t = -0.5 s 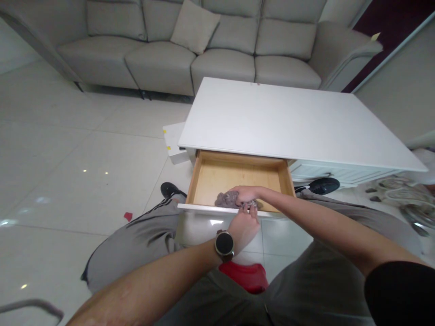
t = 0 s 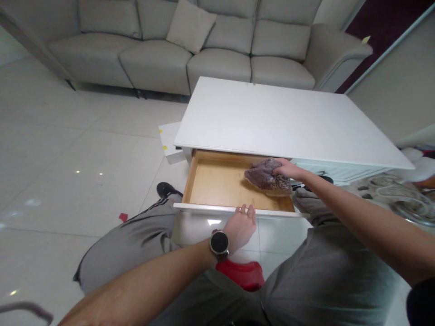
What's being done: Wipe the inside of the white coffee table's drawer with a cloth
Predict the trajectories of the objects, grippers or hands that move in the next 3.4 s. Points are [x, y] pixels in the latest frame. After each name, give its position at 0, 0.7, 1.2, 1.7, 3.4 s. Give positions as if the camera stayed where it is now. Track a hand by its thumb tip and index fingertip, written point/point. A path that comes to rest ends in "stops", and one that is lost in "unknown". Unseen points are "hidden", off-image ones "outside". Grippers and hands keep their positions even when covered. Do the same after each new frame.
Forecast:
gray-purple patterned cloth: [267, 177] [244, 173] [245, 180] [279, 188] [218, 171]
white-fronted wooden drawer: [239, 188] [237, 184] [239, 180] [240, 175] [239, 169]
left hand: [249, 222]/[254, 210] [241, 210]/[242, 210] [239, 201]/[241, 202] [238, 185]/[240, 187] [191, 169]/[195, 165]
right hand: [272, 174]/[263, 168] [242, 183]/[236, 173] [251, 181]/[241, 177] [295, 192]/[278, 185] [220, 182]/[214, 171]

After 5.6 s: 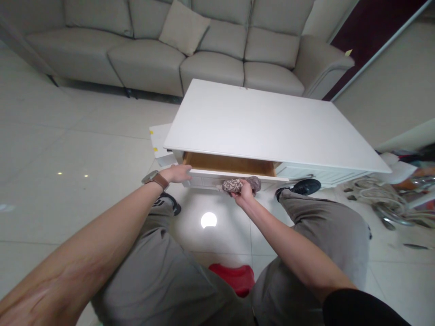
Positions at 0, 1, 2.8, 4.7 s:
gray-purple patterned cloth: [241, 186] [217, 192] [218, 176] [177, 179]
left hand: [192, 177]/[192, 171] [186, 176]/[189, 171] [201, 186]/[207, 172] [179, 162]/[181, 166]
right hand: [239, 181]/[239, 181] [217, 190]/[217, 189] [210, 174]/[214, 172] [256, 180]/[253, 181]

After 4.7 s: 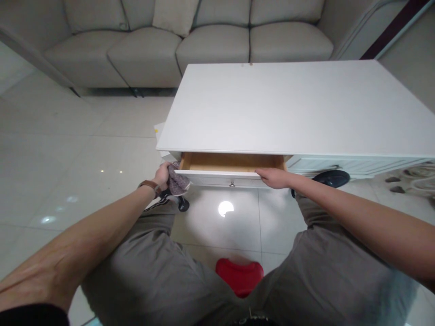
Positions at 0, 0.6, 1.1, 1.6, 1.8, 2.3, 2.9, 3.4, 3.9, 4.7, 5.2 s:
gray-purple patterned cloth: [176, 181] [177, 178] [178, 175] [179, 175] [180, 172] [181, 172] [181, 172] [181, 171] [182, 171] [174, 168] [175, 164]
right hand: [261, 178]/[258, 179] [262, 178]/[257, 179] [262, 178]/[256, 179] [262, 179]/[257, 180] [262, 180]/[256, 178] [264, 182]/[261, 179] [264, 183]/[261, 179] [263, 183]/[261, 179] [264, 183]/[261, 179] [258, 176]/[258, 174] [256, 171]/[256, 168]

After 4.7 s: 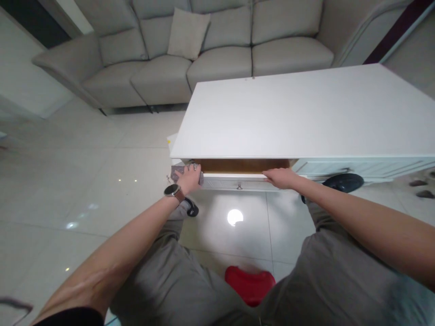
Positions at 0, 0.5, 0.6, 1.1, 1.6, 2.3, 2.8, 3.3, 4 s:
gray-purple patterned cloth: [186, 174] [187, 170] [187, 172] [189, 174] [186, 171] hidden hidden [190, 183] [214, 183]
left hand: [202, 186]/[201, 167] [197, 178]/[200, 162] [199, 184]/[201, 164] [214, 177]/[200, 163] [199, 172]/[191, 165] unknown
right hand: [264, 180]/[264, 178] [262, 175]/[262, 172] [261, 175]/[261, 173] stops

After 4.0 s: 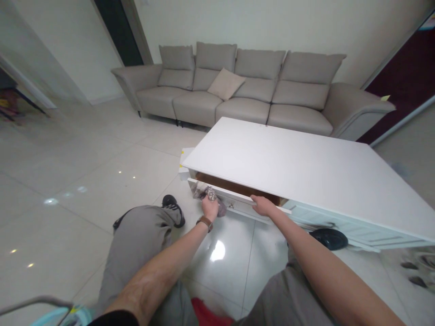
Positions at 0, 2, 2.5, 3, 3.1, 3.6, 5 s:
gray-purple patterned cloth: [209, 198] [216, 214] [188, 197] [224, 216] [235, 222] [224, 218] [217, 188]
left hand: [215, 200]/[216, 198] [211, 207]/[210, 207] [192, 199]/[189, 195] [227, 212]/[225, 211] [238, 217]/[236, 215] [224, 211]/[223, 211] [230, 203]/[234, 187]

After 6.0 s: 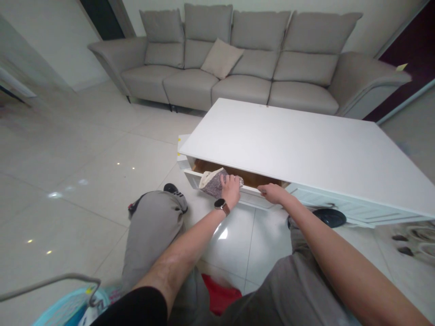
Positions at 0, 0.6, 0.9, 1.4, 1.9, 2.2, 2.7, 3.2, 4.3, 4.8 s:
gray-purple patterned cloth: [217, 182] [204, 179] [190, 174] [204, 179] [246, 191] [268, 197] [235, 187] [188, 175] hidden [237, 209]
left hand: [236, 190]/[240, 180] [220, 187]/[225, 178] [202, 181]/[207, 174] [223, 186]/[225, 179] [270, 195]/[271, 190] [296, 202]/[295, 196] [251, 195]/[259, 185] [200, 183]/[205, 170] unknown
right hand: [263, 194]/[260, 194] [261, 194]/[258, 194] [261, 195]/[259, 195] [262, 197]/[260, 193] [294, 196]/[290, 196] [303, 200]/[296, 197] [280, 190]/[276, 189] [269, 190]/[265, 190] [266, 194]/[264, 194] [264, 195]/[263, 195]

